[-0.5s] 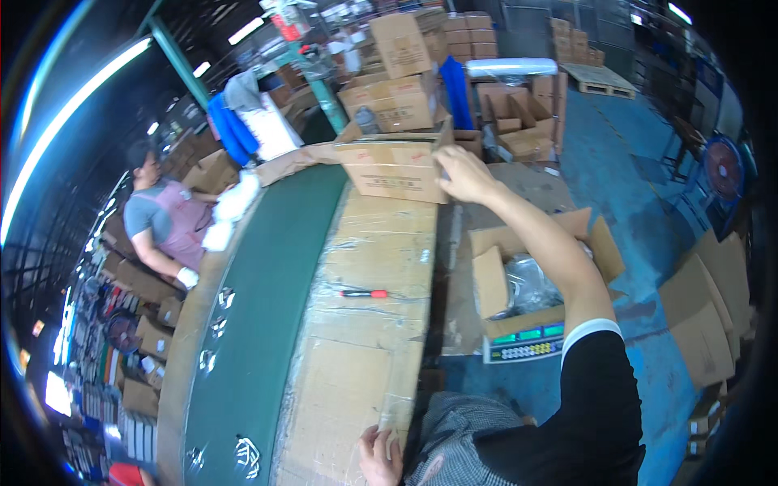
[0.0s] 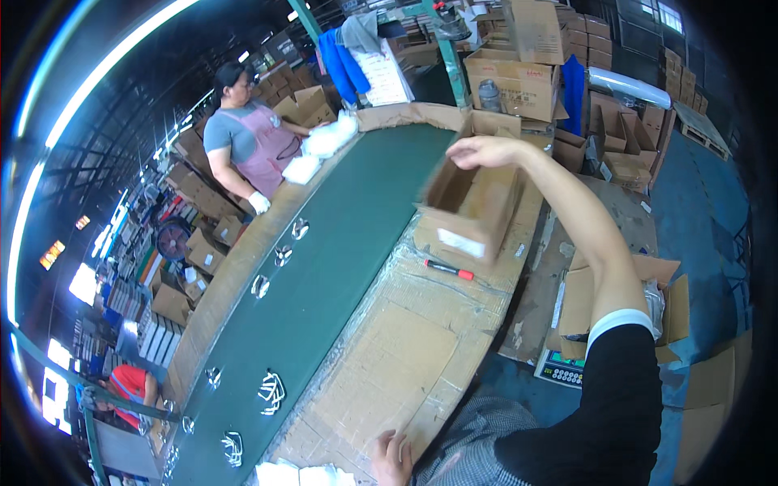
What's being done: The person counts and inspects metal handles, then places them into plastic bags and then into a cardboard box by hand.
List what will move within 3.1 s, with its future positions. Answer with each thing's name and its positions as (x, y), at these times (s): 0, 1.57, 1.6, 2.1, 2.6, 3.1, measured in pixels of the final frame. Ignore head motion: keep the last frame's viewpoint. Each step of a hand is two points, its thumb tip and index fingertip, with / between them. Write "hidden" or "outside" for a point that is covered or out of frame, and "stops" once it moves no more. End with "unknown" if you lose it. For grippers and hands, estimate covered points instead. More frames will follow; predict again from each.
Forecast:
open cardboard box: (472, 200) (273, 433) stops
bunch of shiny metal handles: (271, 391) (271, 391) (271, 391) (286, 373) (323, 388) (343, 382)
bunch of shiny metal handles: (232, 448) (232, 448) (232, 448) (232, 448) (250, 429) (300, 433)
left hand: (403, 445)/(400, 436) (356, 481)/(329, 476) (352, 481)/(327, 476) (285, 453)/(270, 448) (266, 429)/(262, 428) (310, 437)/(305, 435)
right hand: (464, 173)/(448, 157) (336, 374)/(311, 356) (324, 389)/(302, 371) (295, 390)/(290, 373) (345, 397)/(337, 384) (355, 381)/(356, 374)

